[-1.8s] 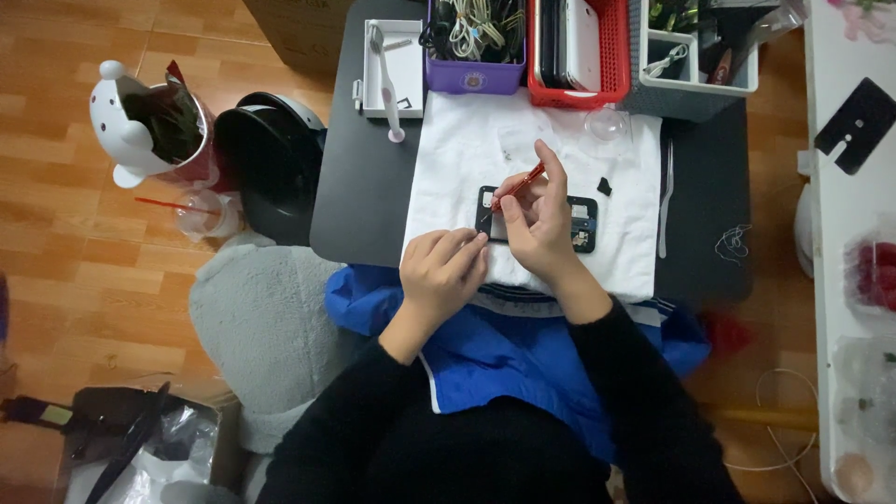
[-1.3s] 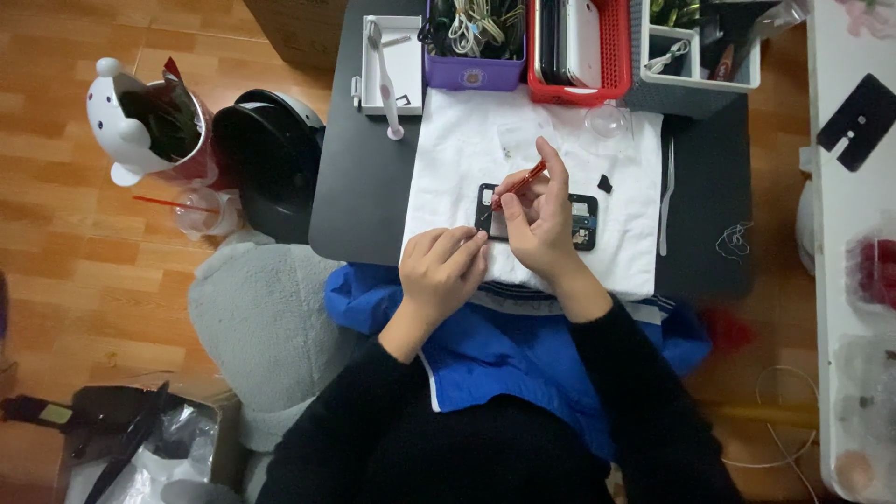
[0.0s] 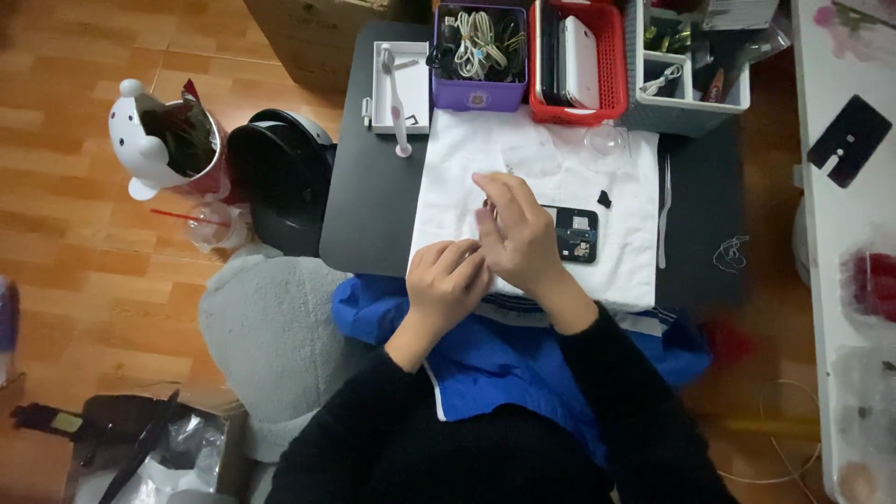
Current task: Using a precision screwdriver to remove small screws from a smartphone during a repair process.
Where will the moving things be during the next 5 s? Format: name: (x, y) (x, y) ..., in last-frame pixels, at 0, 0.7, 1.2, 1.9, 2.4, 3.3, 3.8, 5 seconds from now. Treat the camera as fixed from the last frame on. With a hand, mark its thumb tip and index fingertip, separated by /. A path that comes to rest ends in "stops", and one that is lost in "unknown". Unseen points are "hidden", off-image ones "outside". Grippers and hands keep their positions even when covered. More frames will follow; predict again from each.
red precision screwdriver: (489, 204) (487, 204) (486, 204) (557, 182) (546, 161) (544, 162) (541, 200) (541, 204)
right hand: (478, 207)/(473, 179) (480, 202)/(480, 176) (476, 207)/(482, 187) (550, 171)/(574, 146) (548, 152)/(561, 148) (549, 151)/(559, 156) (549, 190)/(563, 187) (549, 191)/(564, 191)

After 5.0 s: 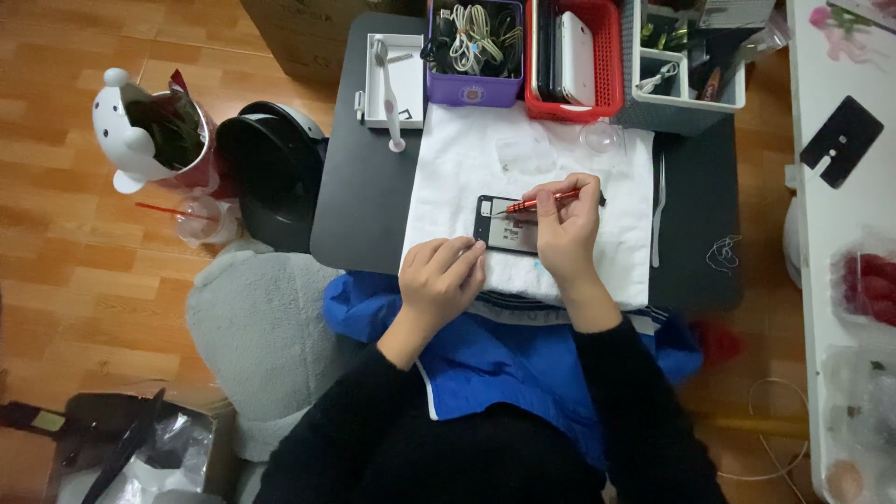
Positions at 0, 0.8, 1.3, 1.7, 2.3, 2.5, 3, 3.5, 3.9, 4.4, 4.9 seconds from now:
red precision screwdriver: (536, 202) (533, 204) (533, 205) (533, 205) hidden hidden hidden (504, 192) (502, 196) stops
right hand: (544, 189)/(559, 189) (539, 192)/(552, 191) (540, 193)/(552, 195) (541, 191)/(552, 192) (502, 193)/(472, 170) (488, 186)/(472, 157) (483, 185)/(475, 150) (503, 180)/(495, 135) (499, 181)/(490, 142) (497, 184)/(488, 149) (493, 184)/(488, 152)

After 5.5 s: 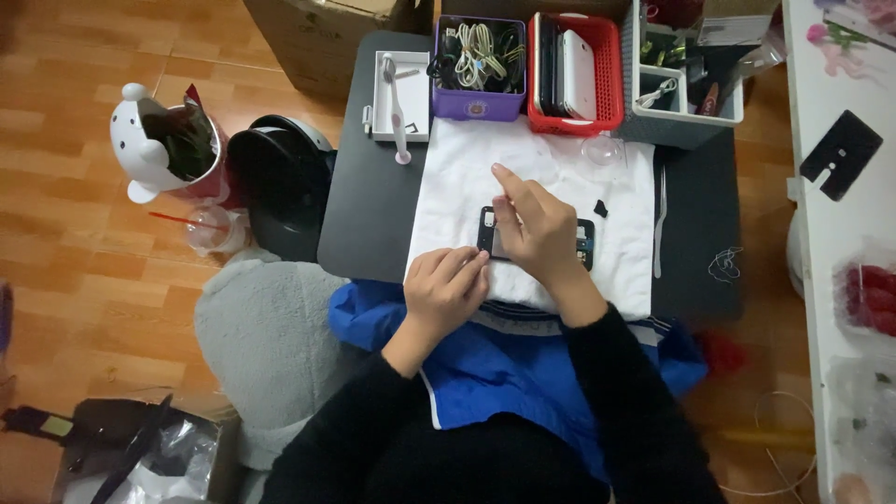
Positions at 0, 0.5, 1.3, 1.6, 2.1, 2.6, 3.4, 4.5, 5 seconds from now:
red precision screwdriver: (535, 192) (563, 175) (543, 163) (544, 164) (629, 204) (652, 256) stops
right hand: (497, 198)/(493, 169) (556, 162)/(603, 131) (543, 147)/(544, 159) (544, 147)/(546, 158) (648, 191)/(625, 203) (675, 239)/(655, 250) (669, 239)/(649, 251) stops

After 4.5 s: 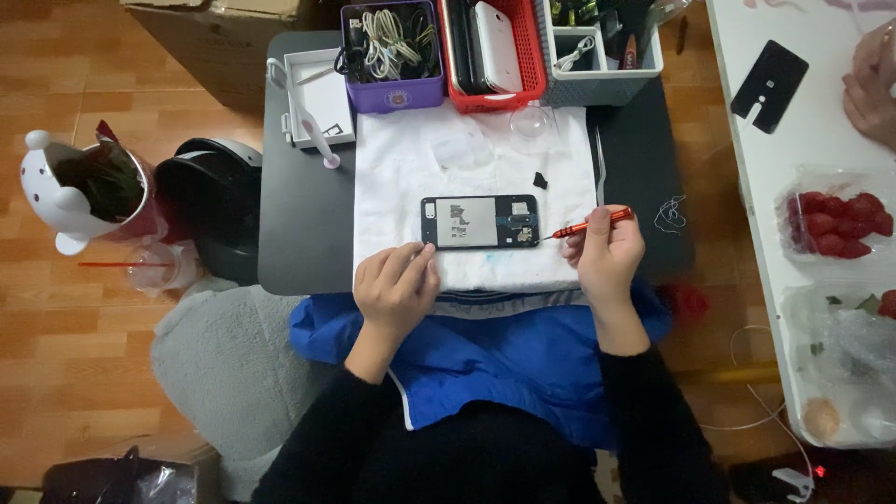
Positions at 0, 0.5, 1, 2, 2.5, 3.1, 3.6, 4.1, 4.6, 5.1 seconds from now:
red precision screwdriver: (588, 225) (587, 227) (574, 228) (557, 228) (566, 228) stops
small black phone cover piece: (540, 181) (540, 181) (540, 181) (540, 181) (526, 195) (508, 213) hidden hidden hidden (525, 233)
left hand: (430, 259)/(431, 250) (431, 259)/(432, 250) (431, 259)/(432, 250) (431, 262)/(432, 253) (529, 195)/(554, 180) (535, 214)/(536, 208) (531, 221)/(534, 219) (534, 268)/(539, 256) (521, 265)/(523, 260) (532, 225)/(535, 222)
right hand: (600, 205)/(586, 219) (601, 209)/(586, 222) (563, 215)/(565, 228) (549, 221)/(556, 189) (565, 220)/(583, 187) (565, 222)/(576, 190) (559, 220)/(574, 192) (580, 217)/(593, 188) (571, 229)/(562, 200) (569, 227)/(575, 200)

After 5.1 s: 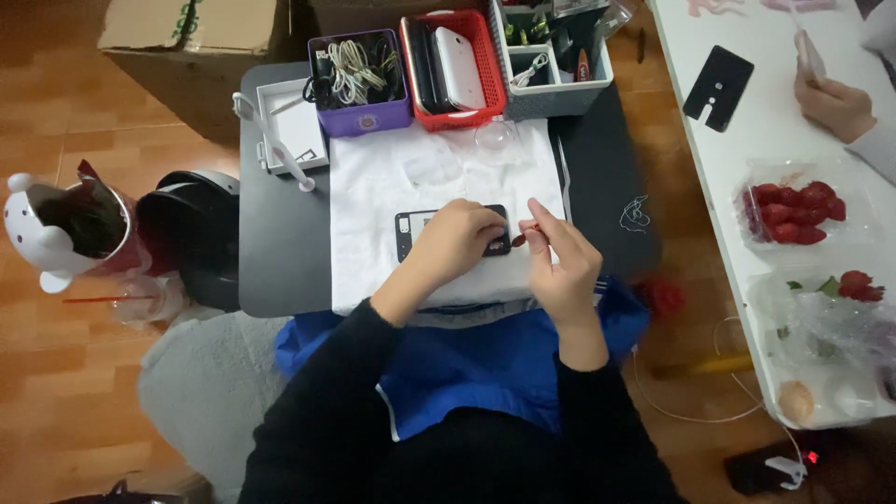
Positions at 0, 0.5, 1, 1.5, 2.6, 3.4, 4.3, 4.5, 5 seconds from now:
red precision screwdriver: (528, 235) (536, 236) (562, 231) (564, 231) (449, 165) (450, 163) (461, 158) stops
left hand: (499, 230)/(503, 227) (499, 236)/(503, 233) (495, 239)/(497, 235) (492, 254)/(490, 252) (493, 273)/(493, 245) stops
right hand: (530, 229)/(532, 202) (533, 223)/(548, 200) (579, 214)/(595, 194) (578, 214)/(601, 192) (450, 152)/(448, 159) (453, 148)/(450, 158) (469, 142)/(466, 147) stops

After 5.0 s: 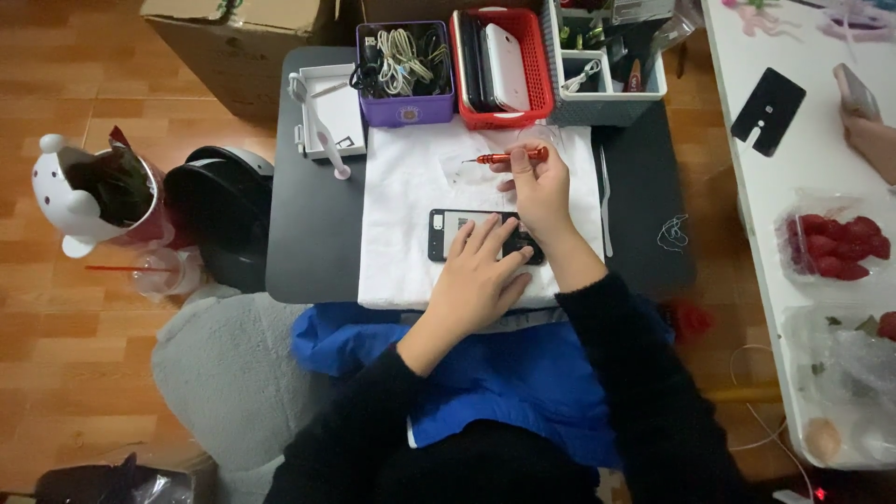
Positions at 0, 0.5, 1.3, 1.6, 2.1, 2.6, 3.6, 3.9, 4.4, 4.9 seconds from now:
red precision screwdriver: (505, 158) (546, 183) (599, 245) stops
right hand: (519, 144)/(512, 146) (559, 179)/(550, 178) (620, 242)/(604, 241) stops

